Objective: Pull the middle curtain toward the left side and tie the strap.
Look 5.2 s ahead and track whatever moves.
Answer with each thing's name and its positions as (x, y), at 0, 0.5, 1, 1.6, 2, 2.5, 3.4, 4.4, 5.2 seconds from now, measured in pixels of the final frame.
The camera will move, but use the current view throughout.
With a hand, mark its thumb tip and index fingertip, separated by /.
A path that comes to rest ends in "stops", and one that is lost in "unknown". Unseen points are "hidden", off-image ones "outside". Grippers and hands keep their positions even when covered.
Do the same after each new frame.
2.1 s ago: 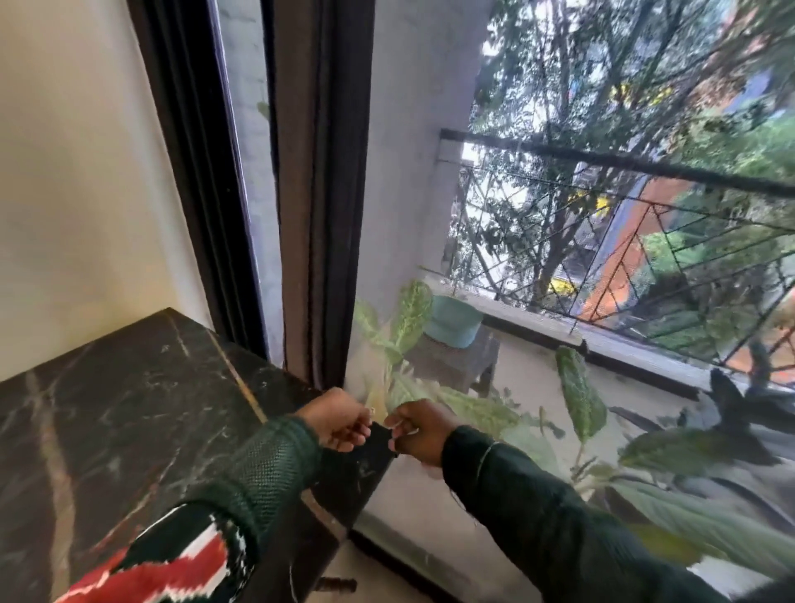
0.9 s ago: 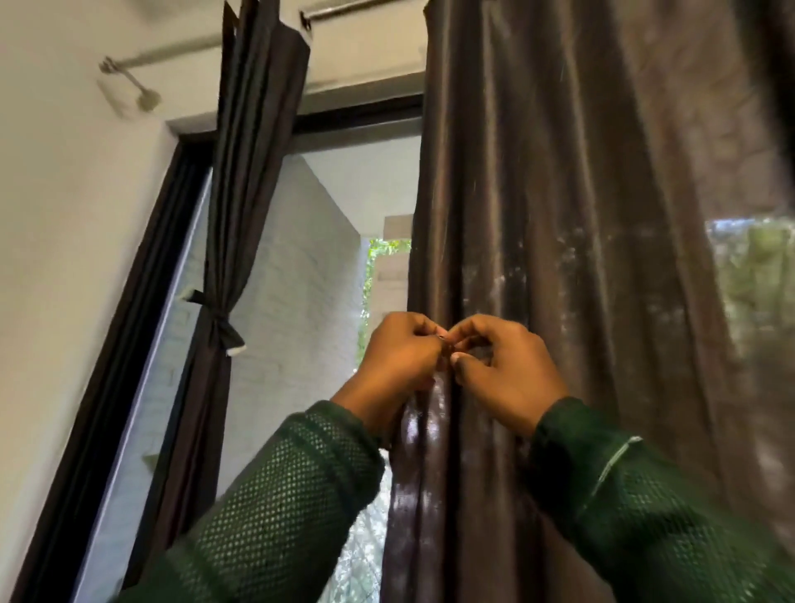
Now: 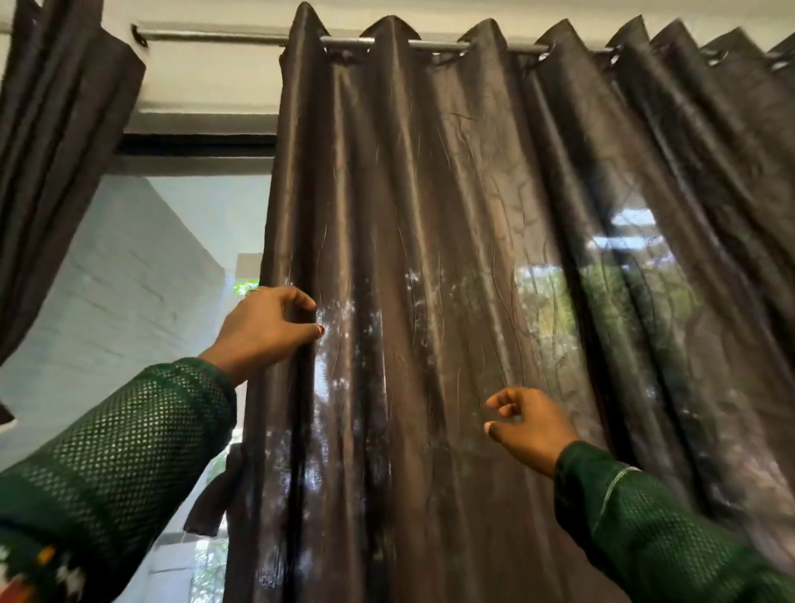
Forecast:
dark brown curtain panel: (422, 336) (442, 323) (488, 326) (585, 296) (555, 288) (370, 300) (324, 302) (418, 554) outside
left hand: (323, 321)/(315, 303) (369, 307)/(359, 321) (410, 330)/(415, 319) (528, 306)/(513, 283) (530, 319)/(525, 299) (336, 287)/(328, 253) (313, 368)/(318, 362) outside outside
right hand: (481, 423)/(485, 409) (416, 403)/(415, 356) (481, 354)/(474, 338) (658, 317)/(712, 290) (593, 294)/(566, 272) (368, 287)/(344, 261) (306, 344)/(309, 314) outside outside

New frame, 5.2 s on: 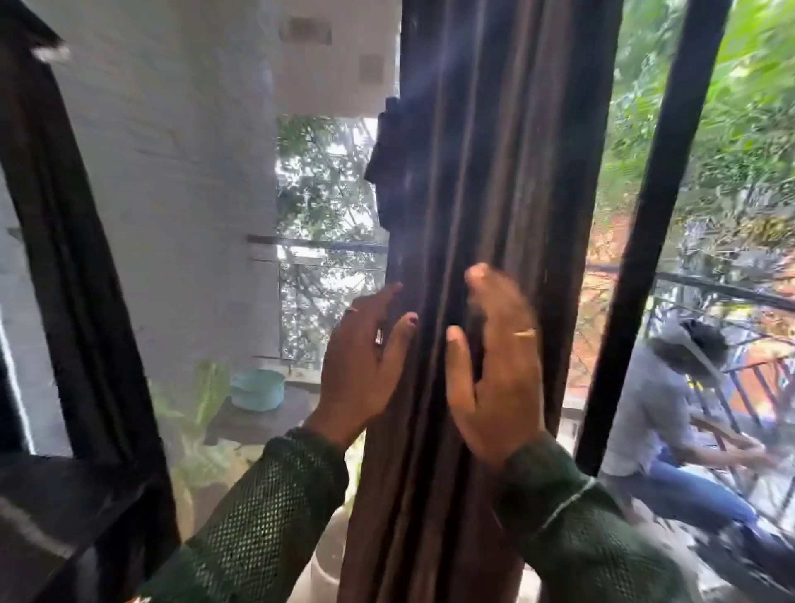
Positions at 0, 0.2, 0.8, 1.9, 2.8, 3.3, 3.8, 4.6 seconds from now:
dark brown curtain panel: (472, 261) (438, 258) (385, 259) (458, 306) (432, 309) (431, 306) (480, 305) (433, 315)
left hand: (412, 307)/(404, 281) (390, 302)/(365, 256) (267, 307)/(252, 228) (388, 331)/(387, 352) (321, 331)/(326, 338) (337, 339)/(330, 351) (336, 347)/(334, 358) (341, 368)/(341, 377)
right hand: (458, 323)/(480, 265) (395, 333)/(410, 279) (325, 320)/(373, 292) (446, 421)/(474, 361) (368, 425)/(376, 364) (328, 457)/(343, 371) (457, 366)/(569, 346) (472, 432)/(512, 351)

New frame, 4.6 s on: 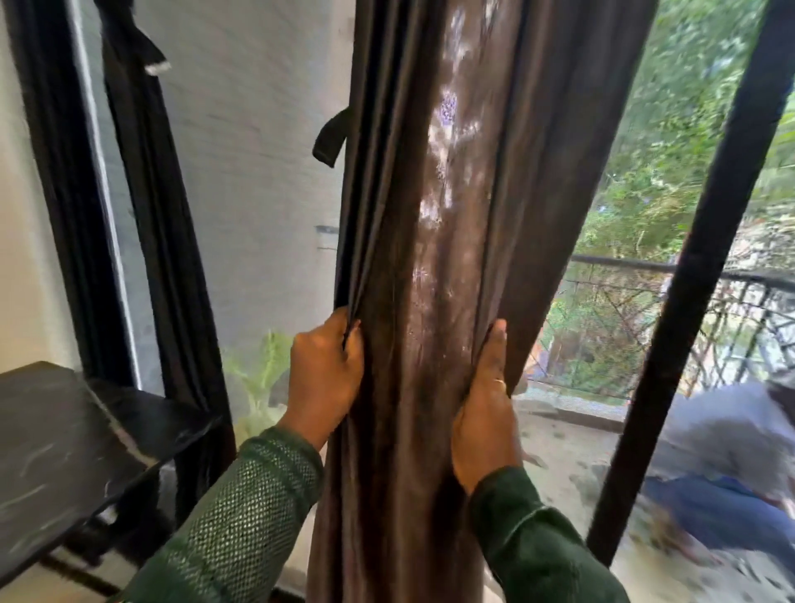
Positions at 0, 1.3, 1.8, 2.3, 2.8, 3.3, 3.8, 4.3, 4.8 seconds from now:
dark brown curtain panel: (435, 286) (427, 275) (352, 247) (329, 258) (333, 250) (379, 251) (418, 262) (424, 273) (426, 271)
left hand: (351, 328)/(350, 337) (342, 325)/(334, 344) (280, 324)/(270, 341) (258, 325)/(252, 342) (261, 325)/(256, 335) (279, 330)/(268, 348) (391, 355)/(388, 344) (351, 340)/(340, 353) (353, 340)/(345, 355)
right hand: (468, 402)/(499, 321) (511, 347)/(560, 308) (378, 384)/(400, 352) (302, 357)/(355, 309) (342, 369)/(373, 340) (427, 368)/(411, 376) (393, 462)/(441, 410) (450, 472)/(451, 434) (479, 350)/(470, 376)

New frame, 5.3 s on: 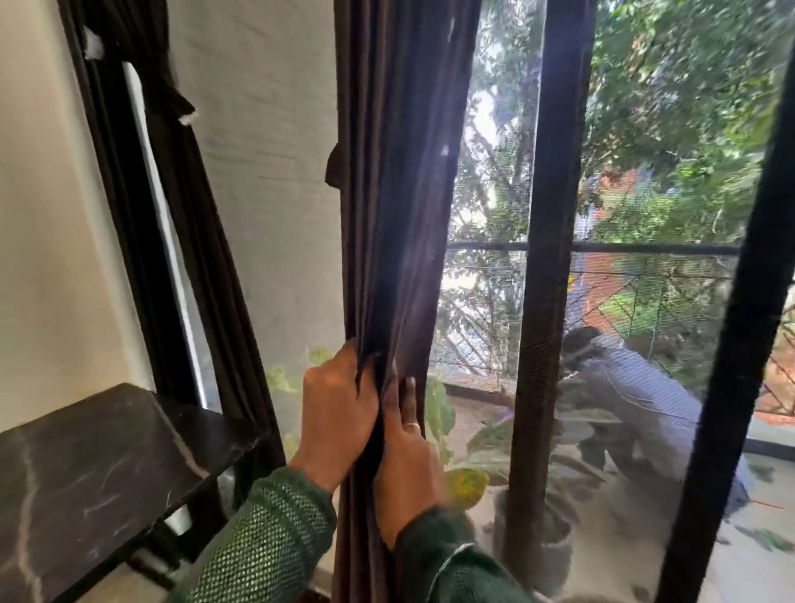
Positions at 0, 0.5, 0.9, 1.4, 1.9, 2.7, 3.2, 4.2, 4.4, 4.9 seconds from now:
dark brown curtain panel: (391, 280) (397, 284) (398, 294) (479, 289) (521, 269) (490, 176) (431, 102) (423, 103) (429, 110) (451, 105)
dark fabric curtain strap: (334, 167) (334, 167) (334, 167) hidden hidden hidden hidden (497, 83) (327, 79) (342, 48)
left hand: (369, 353)/(372, 346) (400, 360)/(377, 361) (386, 370)/(319, 295) (479, 421)/(473, 357) (491, 393)/(511, 372) (447, 214)/(481, 150) (466, 112)/(384, 58) (387, 157)/(392, 60) (396, 160)/(398, 85) (438, 154)/(382, 43)
right hand: (389, 436)/(418, 369) (383, 480)/(376, 410) (418, 507)/(435, 444) (538, 337)/(465, 313) (531, 346)/(532, 321) (521, 158)/(484, 181) (421, 173)/(422, 164) (458, 66)/(486, 93) (480, 53)/(472, 86) (516, 58)/(519, 36)

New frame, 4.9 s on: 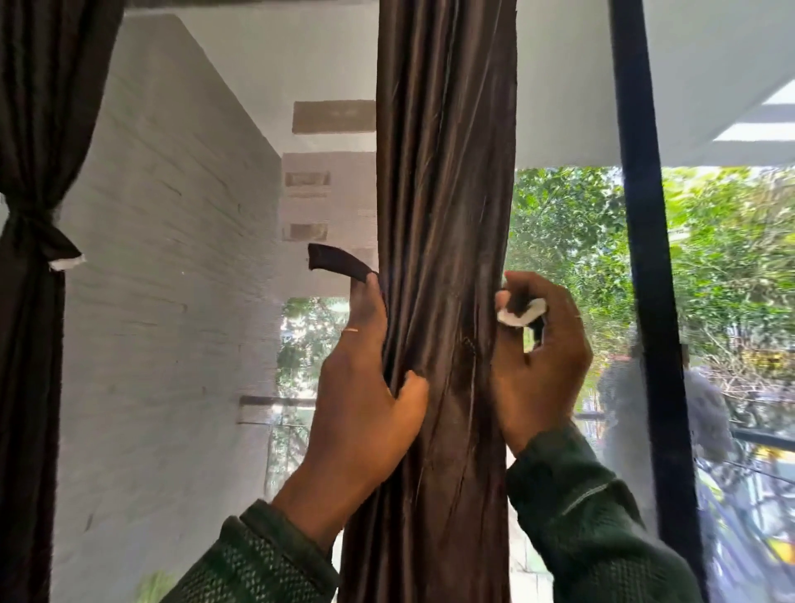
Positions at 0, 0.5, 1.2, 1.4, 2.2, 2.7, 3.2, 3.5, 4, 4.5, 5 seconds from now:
dark brown curtain panel: (441, 323) (467, 367) (507, 318) (529, 295) (542, 292) (517, 303) (488, 325) (496, 333) (501, 331) (506, 364) (512, 365)
dark fabric curtain strap: (345, 262) (416, 272) (448, 248) (476, 228) (504, 272) (464, 236) (440, 258) (449, 260) (453, 259) (435, 270) (431, 268)
left hand: (421, 368)/(380, 260) (452, 347)/(457, 305) (453, 260)/(474, 245) (497, 235)/(500, 233) (531, 256)/(504, 257) (487, 237)/(473, 241) (469, 276)/(459, 258) (486, 272)/(461, 241) (501, 258)/(471, 250) (481, 267)/(481, 279) (486, 235)/(481, 282)
right hand: (502, 292)/(504, 275) (446, 285)/(419, 266) (484, 264)/(457, 235) (492, 233)/(481, 203) (498, 238)/(531, 223) (534, 239)/(484, 231) (474, 231)/(470, 252) (465, 228)/(480, 251) (487, 233)/(508, 247) (475, 291)/(479, 298) (469, 286)/(484, 301)

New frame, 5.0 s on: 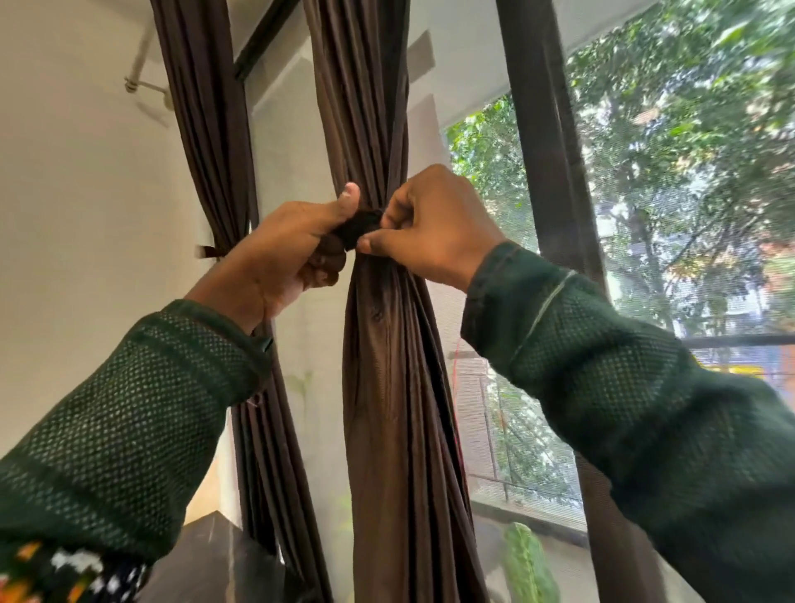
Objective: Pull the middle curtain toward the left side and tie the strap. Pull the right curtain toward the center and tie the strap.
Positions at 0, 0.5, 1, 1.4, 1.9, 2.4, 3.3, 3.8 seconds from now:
dark brown curtain panel: (391, 305) (384, 298) (410, 336) (429, 450) (465, 561) (462, 575) hidden hidden
dark fabric curtain strap: (360, 226) (349, 232) (394, 238) (394, 238) hidden hidden hidden hidden
left hand: (360, 183)/(362, 232) (333, 210)/(337, 224) (344, 219)/(369, 256) (484, 483)/(460, 457) outside/(500, 583) outside/(482, 602) unknown
right hand: (353, 239)/(384, 246) (363, 246)/(393, 257) (401, 283)/(417, 272) (430, 516)/(427, 487) outside outside unknown

